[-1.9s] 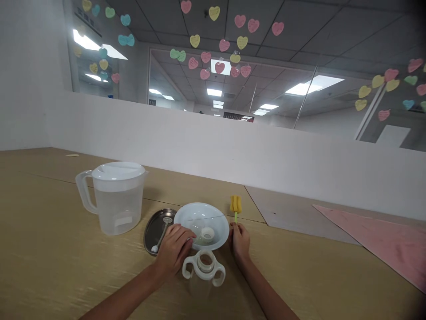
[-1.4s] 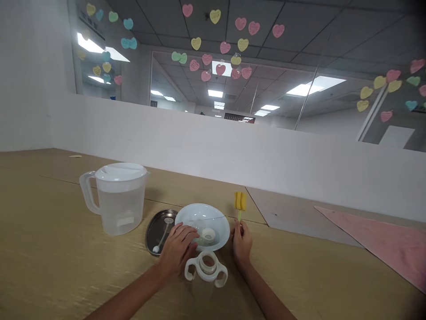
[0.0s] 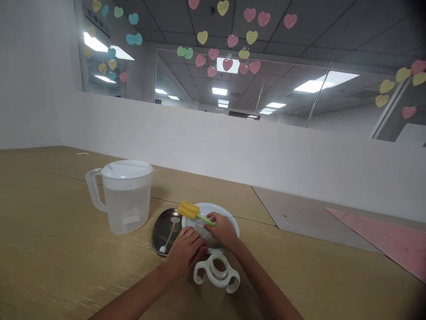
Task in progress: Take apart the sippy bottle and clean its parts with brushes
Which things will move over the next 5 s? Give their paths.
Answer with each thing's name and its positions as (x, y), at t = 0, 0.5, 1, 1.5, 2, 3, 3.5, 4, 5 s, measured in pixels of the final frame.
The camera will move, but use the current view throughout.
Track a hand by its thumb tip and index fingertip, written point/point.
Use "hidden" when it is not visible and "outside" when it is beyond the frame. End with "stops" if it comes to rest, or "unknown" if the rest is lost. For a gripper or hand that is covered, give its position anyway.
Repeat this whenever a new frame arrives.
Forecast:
yellow sponge brush with green handle: (192, 212) (197, 200) (193, 197) (203, 223) (193, 217) (209, 199) (203, 214) (190, 205) (205, 213)
clear dome cap: (202, 231) (197, 220) (194, 221) (190, 224) (175, 218) (169, 221) (166, 222) stops
white screw collar ring: (218, 237) (218, 237) (218, 237) (218, 237) (218, 237) (218, 237) (216, 236) (197, 236) (215, 229)
left hand: (204, 246)/(207, 251) (196, 236)/(200, 227) (190, 230)/(189, 216) (184, 233)/(186, 216) (167, 217)/(173, 209) (182, 228)/(188, 218) (194, 250)/(206, 245) (196, 245)/(195, 223) (195, 240)/(201, 229)
right hand: (207, 226)/(206, 217) (209, 221)/(205, 215) (212, 208)/(208, 209) (227, 226)/(219, 225) (218, 221)/(213, 219) (223, 219)/(223, 217) (225, 227)/(221, 225) (206, 228)/(203, 227) (225, 223)/(221, 222)

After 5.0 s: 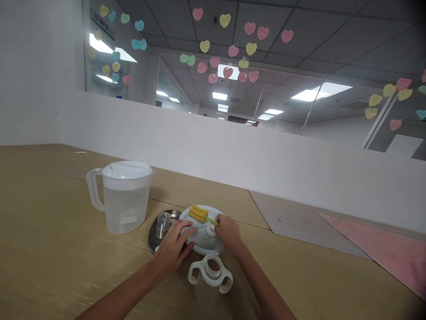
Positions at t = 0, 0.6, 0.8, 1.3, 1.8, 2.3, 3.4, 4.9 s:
yellow sponge brush with green handle: (201, 215) (189, 218) (190, 217) (185, 204) (184, 205) (200, 205) (204, 201) (190, 195)
white screw collar ring: (211, 231) hidden hidden hidden (203, 237) (203, 237) (203, 237) (185, 229)
clear silicone nipple: hidden hidden hidden (194, 230) (182, 223) (186, 219) (165, 216) hidden
left hand: (191, 241)/(197, 230) (191, 242)/(198, 235) (191, 241)/(198, 235) (192, 243)/(194, 231) (184, 229)/(187, 227) (183, 227)/(186, 218) (163, 225)/(168, 228) (189, 236)/(187, 217)
right hand: (220, 226)/(217, 224) (209, 234)/(207, 232) (210, 232)/(207, 230) (199, 223)/(203, 223) (194, 219)/(197, 225) (213, 213)/(224, 228) (216, 206)/(220, 217) (199, 211)/(202, 223)

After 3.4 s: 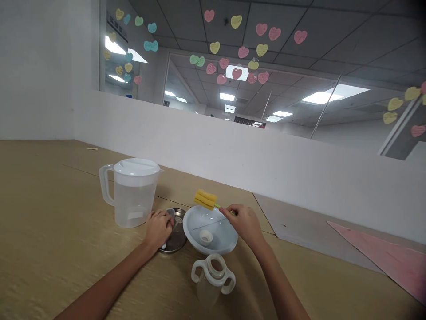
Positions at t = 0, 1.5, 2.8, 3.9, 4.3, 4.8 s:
yellow sponge brush with green handle: (209, 201) (196, 195) (202, 199) stops
white screw collar ring: (206, 236) (190, 228) hidden (179, 229) (168, 220) (169, 226)
left hand: (168, 223)/(173, 226) (193, 235)/(192, 216) (175, 224)/(183, 220) (177, 222)/(179, 228) (163, 211)/(167, 218) (168, 213)/(167, 218)
right hand: (221, 207)/(225, 218) (204, 211)/(206, 222) (216, 205)/(218, 219) stops

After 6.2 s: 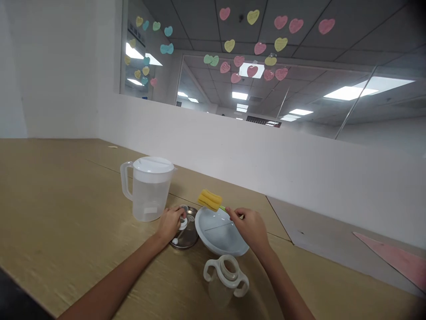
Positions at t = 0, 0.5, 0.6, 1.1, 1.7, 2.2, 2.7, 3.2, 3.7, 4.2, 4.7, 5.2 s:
yellow sponge brush with green handle: (214, 202) (215, 201) (215, 201) (215, 201) (218, 198) (223, 196) (237, 194) (219, 216) (207, 215) (242, 222) (251, 232) (255, 259)
clear sippy bottle with white handles: (225, 278) (225, 278) (225, 278) (225, 278) (225, 278) (231, 283) (209, 245) (192, 217) (192, 214) (190, 208) (227, 291) (229, 287)
left hand: (176, 218)/(184, 220) (183, 213)/(183, 217) (183, 212)/(183, 215) (184, 211)/(185, 214) (227, 284)/(224, 249) (233, 310)/(236, 258) unknown
right hand: (228, 207)/(230, 222) (229, 207)/(231, 222) (229, 207)/(232, 222) (230, 207)/(232, 223) (233, 205)/(236, 222) (239, 202)/(240, 220) (250, 203)/(256, 223) (235, 218)/(247, 234) (218, 219)/(226, 230) (257, 223)/(265, 233) (257, 248)/(254, 245) (254, 240)/(253, 245)

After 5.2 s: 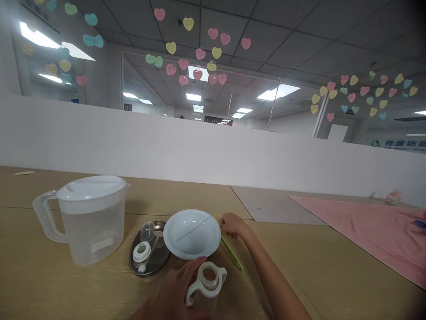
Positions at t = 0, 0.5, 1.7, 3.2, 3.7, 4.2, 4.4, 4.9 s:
weighted straw with round disc: (151, 250) hidden (152, 221) (179, 239) (181, 238) (181, 239) (182, 238) (185, 240)
thin wire straw brush: (194, 228) (190, 230) (179, 232) hidden hidden (156, 245) hidden hidden
left hand: (203, 313)/(205, 261) (158, 234)/(160, 232) (157, 228)/(159, 217) (181, 255)/(189, 235) (182, 256)/(188, 237) (182, 255)/(190, 237) (182, 255)/(190, 239) (180, 256)/(192, 243)
right hand: (223, 230)/(223, 234) (207, 220)/(206, 215) (191, 212)/(190, 217) (205, 224)/(196, 228) (201, 224)/(193, 228) (191, 228)/(189, 236) (190, 227)/(187, 234) (190, 222)/(191, 234)

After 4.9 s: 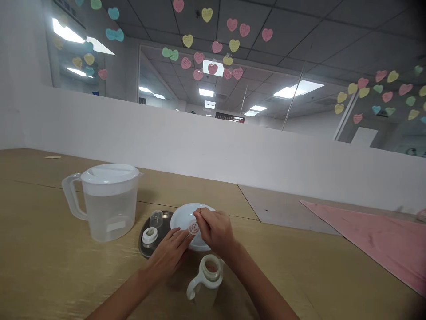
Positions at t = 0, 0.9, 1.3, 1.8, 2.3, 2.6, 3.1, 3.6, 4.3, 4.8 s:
weighted straw with round disc: (190, 231) (186, 229) (182, 227) (186, 229) (184, 228) (185, 227) (184, 229) (184, 228) (183, 233) (179, 237)
left hand: (185, 245)/(197, 235) (188, 248)/(193, 230) (188, 246)/(190, 226) (186, 247)/(193, 229) (186, 245)/(193, 229) (188, 245)/(195, 229) (188, 247)/(195, 229) (190, 247)/(195, 229) (188, 237)/(192, 232) (181, 237)/(188, 235)
right hand: (197, 214)/(198, 225) (196, 213)/(197, 226) (189, 217)/(191, 225) (190, 215)/(193, 222) (188, 219)/(190, 226) (189, 216)/(192, 225) (188, 219)/(191, 227) (190, 221)/(192, 230) (185, 221)/(186, 233) (182, 233)/(187, 244)

